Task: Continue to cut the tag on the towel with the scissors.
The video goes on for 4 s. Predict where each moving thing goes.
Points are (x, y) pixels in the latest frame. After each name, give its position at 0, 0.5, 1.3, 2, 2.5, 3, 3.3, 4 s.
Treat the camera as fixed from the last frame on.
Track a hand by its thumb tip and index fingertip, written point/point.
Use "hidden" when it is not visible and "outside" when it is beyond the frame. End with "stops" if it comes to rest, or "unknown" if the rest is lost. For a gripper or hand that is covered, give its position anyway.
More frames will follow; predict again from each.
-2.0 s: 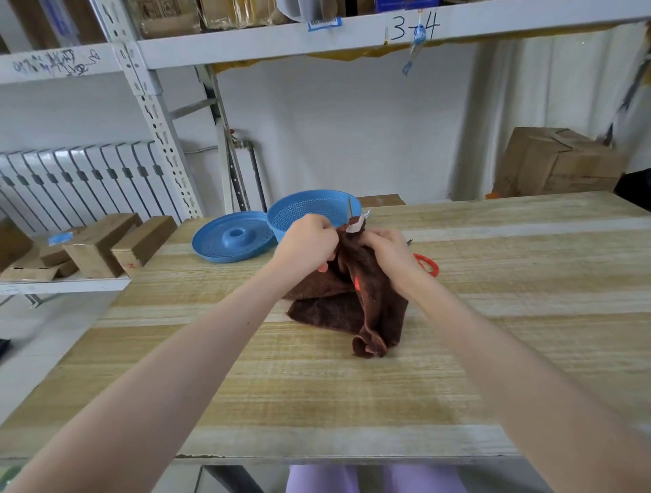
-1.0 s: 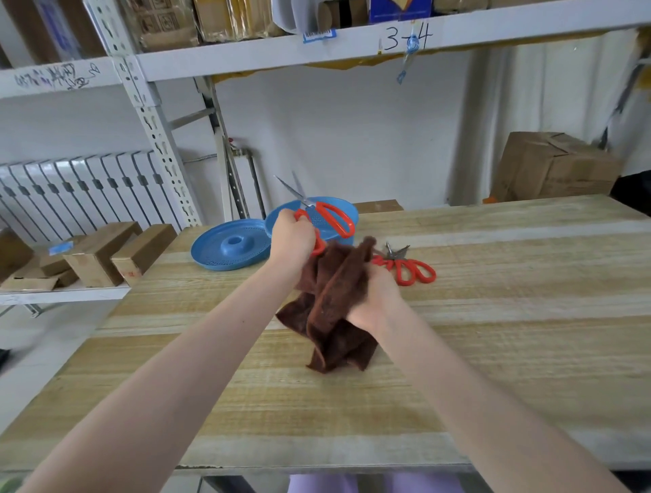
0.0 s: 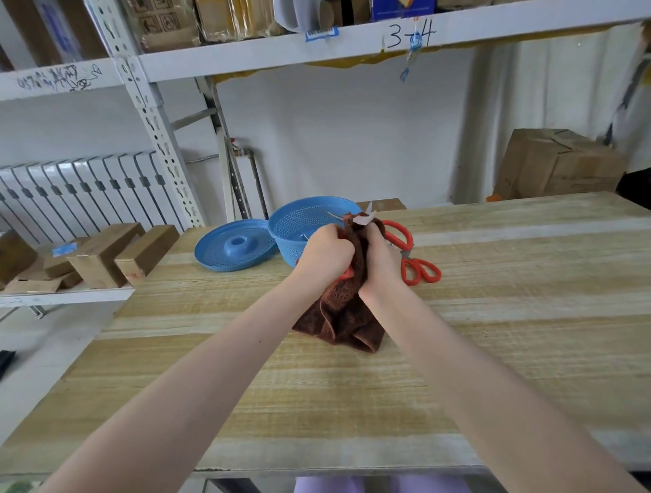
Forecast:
red-handled scissors: (366, 229) (357, 228) (362, 227) (365, 230) (367, 233) (365, 236) (366, 237) (336, 242)
left hand: (335, 250)/(350, 250) (337, 238)/(344, 240) (336, 238)/(344, 239) (333, 244)/(345, 243) (347, 239)/(345, 245) (334, 247)/(348, 249) (337, 246)/(346, 249) (312, 239)/(314, 254)
right hand: (352, 228)/(349, 232) (371, 222)/(346, 218) (357, 219)/(341, 225) (356, 222)/(338, 230) (358, 227)/(343, 233) (349, 230)/(342, 235) (352, 237)/(345, 239) (369, 241)/(346, 252)

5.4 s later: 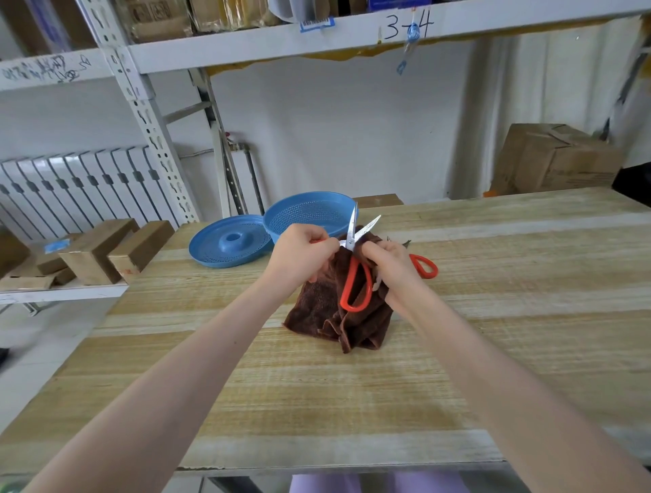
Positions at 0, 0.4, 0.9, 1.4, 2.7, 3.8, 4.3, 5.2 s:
red-handled scissors: (350, 252) (353, 250) (362, 253) (364, 252) (357, 248) (358, 250) (355, 252) (343, 263)
left hand: (333, 246)/(327, 259) (358, 258)/(330, 257) (370, 262)/(327, 254) (373, 259)/(330, 254) (367, 256)/(319, 250) (368, 258)/(318, 249) (365, 257)/(318, 253) (350, 269)/(306, 266)
right hand: (352, 251)/(356, 266) (358, 252)/(351, 259) (370, 240)/(365, 246) (369, 239)/(367, 249) (361, 239)/(359, 248) (363, 237)/(360, 247) (358, 238)/(357, 247) (349, 249)/(342, 258)

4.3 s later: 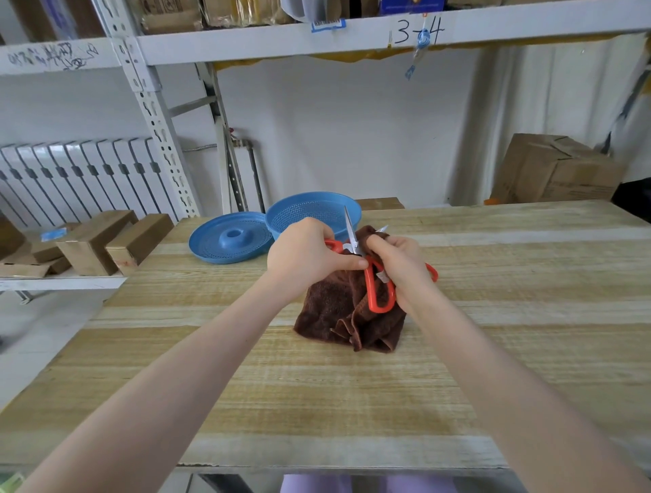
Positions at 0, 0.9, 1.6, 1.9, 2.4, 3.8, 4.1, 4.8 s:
red-handled scissors: (359, 254) (346, 265) (347, 256) (347, 256) (347, 254) (355, 251) (352, 252) (349, 252)
left hand: (368, 260)/(322, 254) (353, 271)/(309, 266) (356, 262)/(307, 257) (356, 262)/(305, 256) (360, 260)/(308, 255) stops
right hand: (362, 240)/(361, 250) (352, 251)/(345, 260) (351, 240)/(345, 249) (354, 241)/(349, 253) (355, 241)/(352, 252) (363, 237)/(360, 250) (356, 234)/(356, 250) (353, 243)/(345, 244)

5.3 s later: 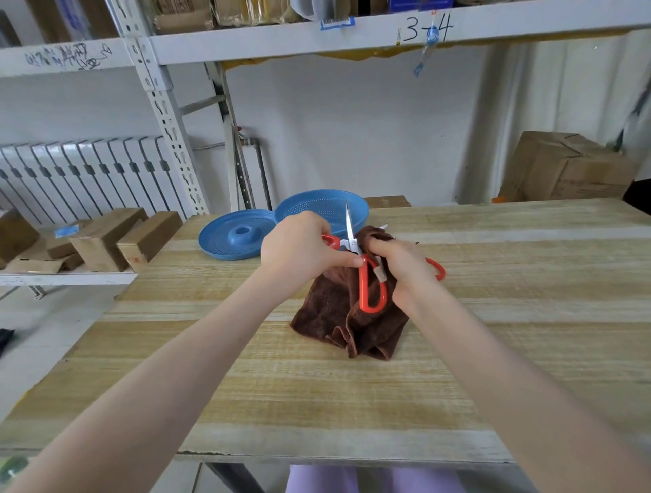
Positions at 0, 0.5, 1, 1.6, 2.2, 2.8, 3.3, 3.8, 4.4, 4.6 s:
left hand: (365, 261)/(314, 247) (364, 251)/(315, 242) (373, 247)/(319, 243) (367, 244)/(317, 239) (366, 247)/(315, 243) (356, 252)/(307, 246) stops
right hand: (360, 245)/(356, 245) (365, 235)/(357, 237) (366, 230)/(357, 234) (358, 231)/(355, 237) (359, 226)/(358, 237) (352, 240)/(349, 249) stops

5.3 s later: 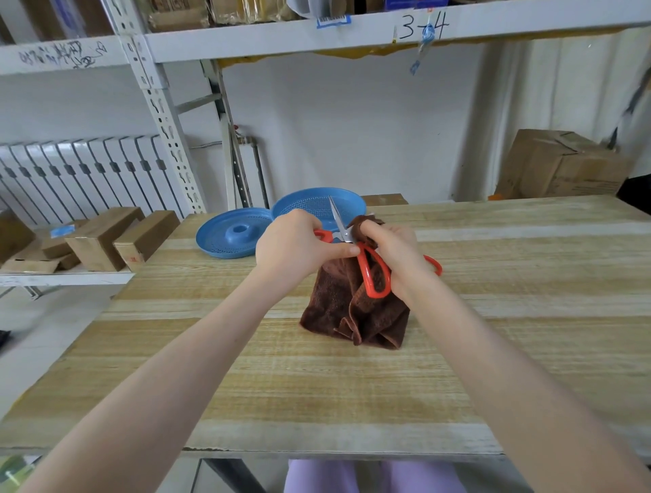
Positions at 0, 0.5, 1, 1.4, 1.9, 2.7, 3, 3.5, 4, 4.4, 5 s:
red-handled scissors: (350, 242) (357, 243) (357, 247) (357, 251) (355, 248) (351, 248) (349, 250) (335, 249) (336, 269) (337, 278) (332, 286)
brown towel with white tag: (356, 297) (359, 296) (358, 298) (358, 299) (358, 299) (355, 297) (354, 299) (360, 298) (372, 309) (378, 313) (380, 318)
left hand: (360, 247)/(308, 243) (365, 247)/(315, 246) (369, 252)/(315, 251) (370, 259)/(314, 255) (370, 255)/(312, 252) (362, 254)/(308, 251) (362, 256)/(305, 251) (350, 257)/(291, 252) (345, 283)/(290, 255) (345, 292)/(289, 261) (339, 299)/(288, 268)
right hand: (356, 230)/(357, 240) (363, 227)/(359, 236) (369, 231)/(365, 241) (370, 237)/(360, 242) (368, 233)/(364, 240) (359, 235)/(351, 237) (356, 236)/(356, 244) (379, 238)/(374, 246) (349, 254)/(353, 263) (370, 264)/(375, 274) (348, 269)/(350, 276)

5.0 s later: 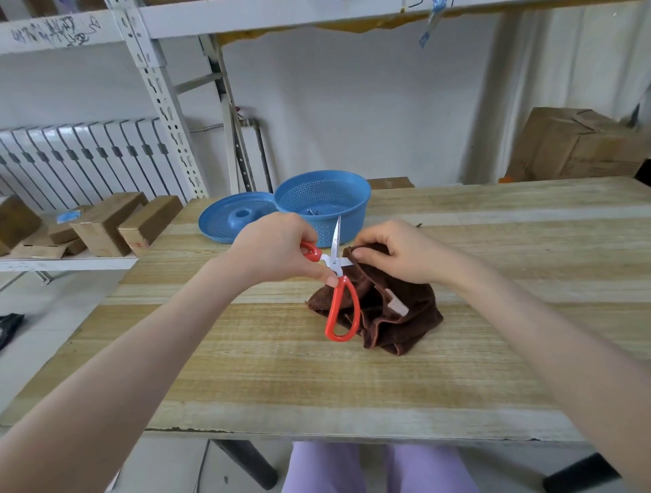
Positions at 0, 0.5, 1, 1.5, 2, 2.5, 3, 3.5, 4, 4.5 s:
red-handled scissors: (335, 270) (318, 269) (338, 267) (359, 252) (363, 260) (352, 268) (355, 274) (355, 274) (338, 272) (339, 227)
brown towel with white tag: (384, 303) (389, 299) (387, 294) (413, 274) (387, 295) (396, 297) (387, 304) (385, 305) (399, 300) (396, 294)
left hand: (342, 284)/(290, 251) (327, 280)/(276, 256) (345, 279)/(294, 252) (366, 266)/(311, 243) (369, 272)/(318, 242) (357, 281)/(308, 247) (358, 286)/(309, 252) (359, 287)/(310, 253) (346, 283)/(293, 256) (325, 227)/(313, 239)
right hand: (351, 253)/(353, 260) (394, 242)/(393, 259) (394, 227)/(428, 251) (433, 219)/(435, 230) (375, 248)/(376, 251) (400, 242)/(406, 261) (379, 265)/(381, 276) (370, 261)/(374, 274) (411, 254)/(414, 266) (344, 246)/(358, 240)

